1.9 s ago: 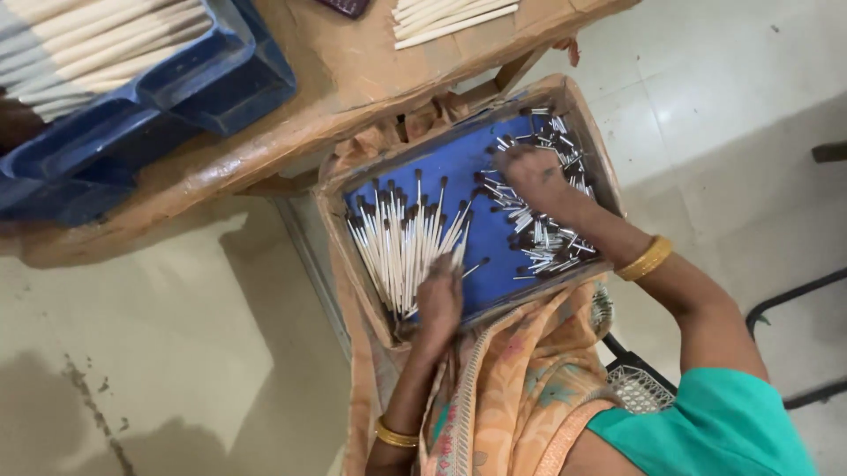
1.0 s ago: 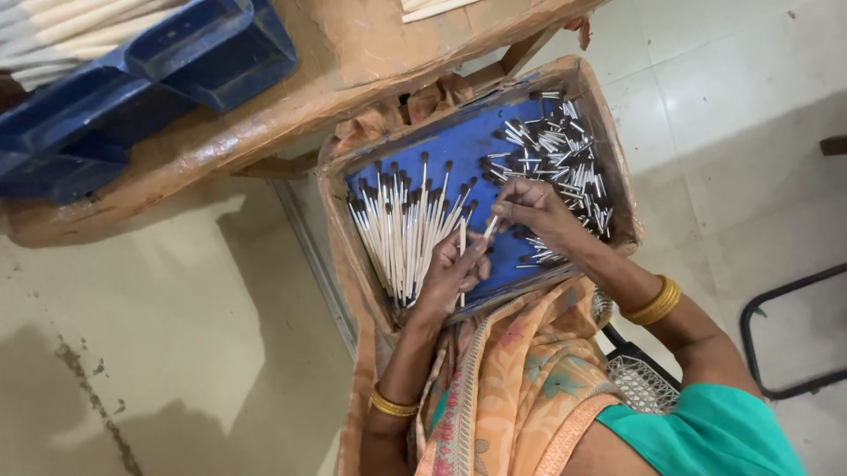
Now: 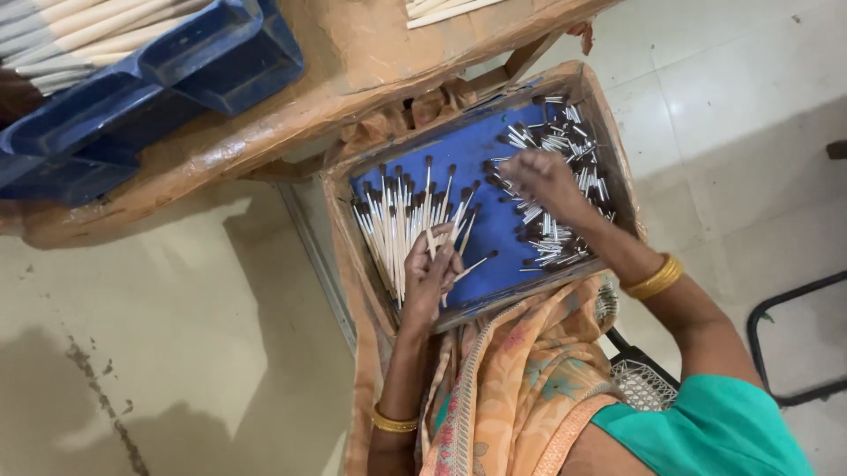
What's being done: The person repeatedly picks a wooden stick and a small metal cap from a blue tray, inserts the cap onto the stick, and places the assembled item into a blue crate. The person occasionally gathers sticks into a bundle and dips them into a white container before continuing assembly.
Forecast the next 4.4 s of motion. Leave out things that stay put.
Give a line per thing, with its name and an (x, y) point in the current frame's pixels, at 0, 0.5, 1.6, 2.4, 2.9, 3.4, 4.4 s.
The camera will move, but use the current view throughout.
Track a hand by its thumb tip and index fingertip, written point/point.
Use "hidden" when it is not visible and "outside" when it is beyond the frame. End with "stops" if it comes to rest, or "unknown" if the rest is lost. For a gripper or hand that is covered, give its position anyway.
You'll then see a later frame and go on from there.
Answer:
bundle of wooden sticks: (447, 9) (447, 9) outside (453, 252) (457, 240) (447, 244) (436, 253)
metal-capped brush tip: hidden hidden hidden hidden hidden (499, 186) (467, 201)
left hand: (449, 245)/(453, 226) (438, 262)/(438, 249) (443, 258)/(439, 238) (467, 234)/(472, 227) (468, 250)/(463, 237) (466, 240)/(469, 229) (450, 260)/(452, 253)
right hand: (502, 174)/(503, 183) (497, 163)/(499, 151) (493, 15)/outside (465, 272)/(464, 256) (501, 185)/(496, 159) (501, 181)/(500, 181) (504, 181)/(494, 161)

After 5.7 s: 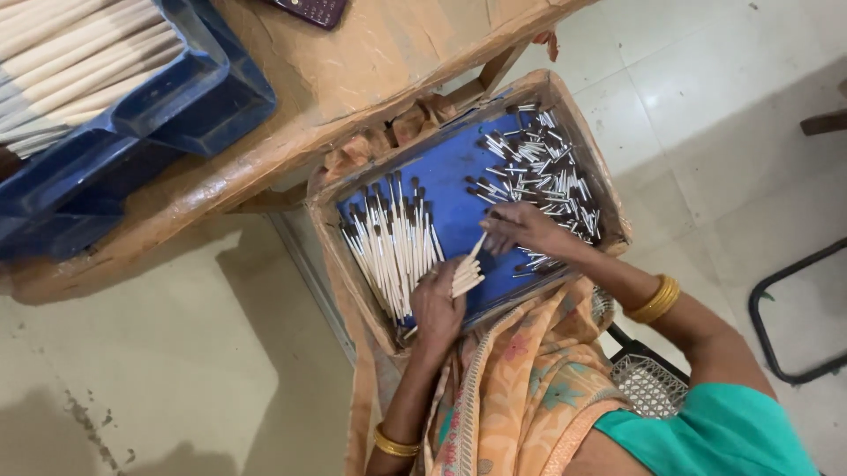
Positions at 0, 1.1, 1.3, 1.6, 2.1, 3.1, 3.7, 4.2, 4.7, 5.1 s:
bundle of wooden sticks: (464, 275) (445, 268) (447, 268) (461, 266) (428, 268) (467, 266) (457, 294) (454, 264) (482, 258) (434, 257)
metal-capped brush tip: hidden (488, 217) (493, 217) (484, 235) (466, 223) hidden hidden hidden hidden hidden
left hand: (459, 275)/(460, 254) (465, 257)/(472, 245) (467, 258)/(473, 250) (463, 267)/(460, 254) (444, 263)/(446, 248) (459, 277)/(457, 250) (463, 268)/(464, 256) (472, 258)/(480, 250) (471, 270)/(475, 247) (451, 257)/(452, 245)
right hand: (484, 217)/(488, 224) (493, 199)/(491, 203) (494, 204)/(493, 208) (481, 221)/(484, 224) (497, 183)/(488, 170) (478, 219)/(487, 213) (489, 210)/(487, 208) (497, 210)/(498, 212) (496, 157)/(496, 146) (507, 158)/(503, 147)

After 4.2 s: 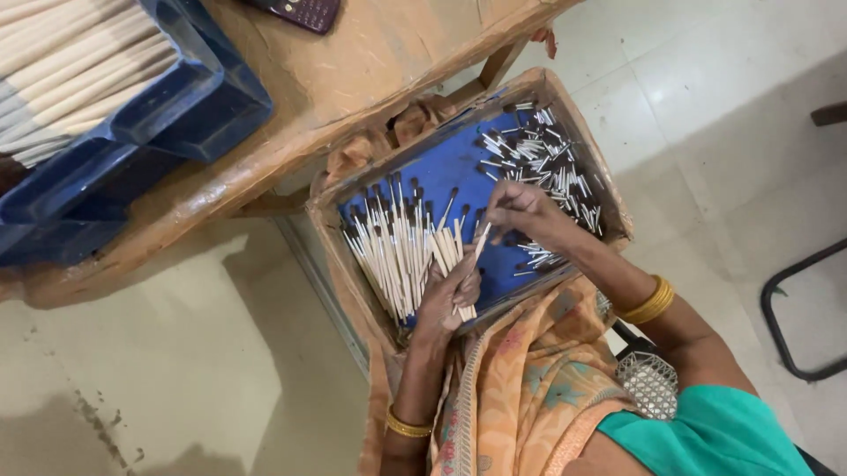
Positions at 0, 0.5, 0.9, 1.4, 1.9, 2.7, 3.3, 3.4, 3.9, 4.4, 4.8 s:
bundle of wooden sticks: (451, 264) (480, 257) (432, 257) (445, 261) (434, 275) (428, 270) (411, 289) (407, 284) (436, 269) (417, 279) (423, 272)
metal-capped brush tip: hidden hidden (497, 146) (492, 203) (447, 190) stops
left hand: (469, 258)/(477, 250) (469, 269)/(472, 247) (448, 257)/(450, 245) (465, 250)/(470, 237) (434, 268)/(437, 254) (445, 265)/(453, 255) (424, 290)/(428, 283) (421, 283)/(425, 272) (454, 261)/(462, 252) (428, 284)/(431, 276) (442, 261)/(450, 250)
right hand: (493, 210)/(494, 211) (492, 156)/(492, 145) (503, 158)/(498, 146) (500, 190)/(496, 197) (483, 171)/(482, 165) (470, 216)/(471, 221) (484, 167)/(475, 155) (482, 162)/(473, 153) (476, 217)/(474, 223) (486, 162)/(478, 149) (468, 200)/(465, 200)

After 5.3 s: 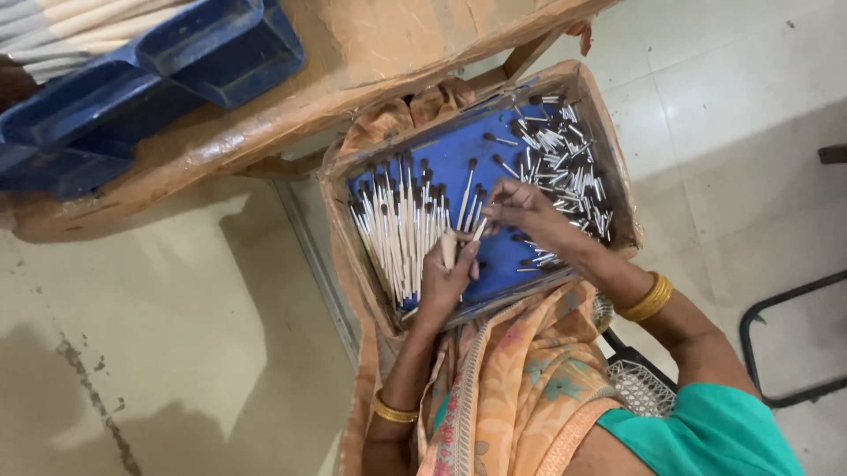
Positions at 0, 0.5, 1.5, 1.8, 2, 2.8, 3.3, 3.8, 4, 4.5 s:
bundle of wooden sticks: (449, 250) (432, 269) (430, 261) (441, 257) (449, 254) (475, 251) (460, 242) (462, 248) (450, 251) (446, 255)
metal-capped brush tip: hidden hidden hidden (494, 187) (493, 210) hidden hidden hidden hidden hidden
metal-capped brush tip: hidden hidden hidden hidden hidden hidden (493, 199) (490, 217) (485, 197) (476, 186)
left hand: (475, 246)/(476, 241) (443, 269)/(446, 263) (438, 265)/(441, 254) (457, 252)/(461, 234) (465, 247)/(477, 235) (472, 258)/(475, 240) (463, 249)/(467, 237) (477, 248)/(480, 248) (453, 254)/(456, 248) (447, 258)/(446, 243)
right hand: (487, 211)/(490, 211) (509, 153)/(505, 133) (512, 180)/(512, 169) (499, 182)/(500, 177) (502, 197)/(500, 197) (518, 144)/(512, 121) (500, 186)/(497, 188) (490, 210)/(491, 213) (505, 188)/(496, 181) (518, 137)/(521, 126)

